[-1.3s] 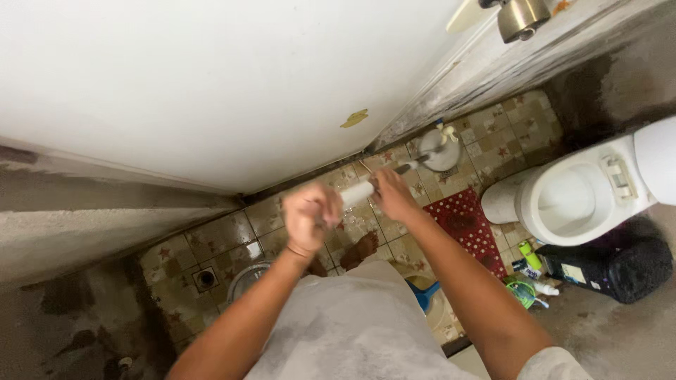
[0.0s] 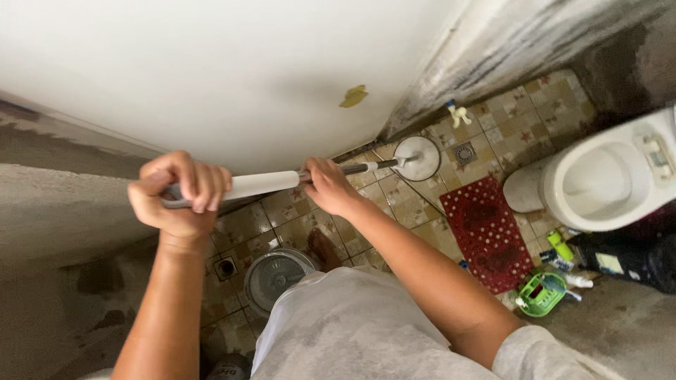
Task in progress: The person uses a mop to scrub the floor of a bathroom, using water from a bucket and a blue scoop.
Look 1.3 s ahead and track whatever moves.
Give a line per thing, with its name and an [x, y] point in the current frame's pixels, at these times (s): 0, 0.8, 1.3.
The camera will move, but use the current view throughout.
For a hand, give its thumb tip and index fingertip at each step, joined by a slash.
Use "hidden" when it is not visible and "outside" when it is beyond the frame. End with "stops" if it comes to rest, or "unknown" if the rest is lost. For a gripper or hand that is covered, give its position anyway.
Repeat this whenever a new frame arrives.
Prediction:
mop with white handle and round head: [301, 177] [385, 184] [453, 184]
left hand: [152, 168]/[186, 197] [293, 174]/[306, 201] [410, 199]/[410, 212]
right hand: [307, 187]/[307, 173] [367, 188]/[373, 176] [437, 191]/[440, 174]

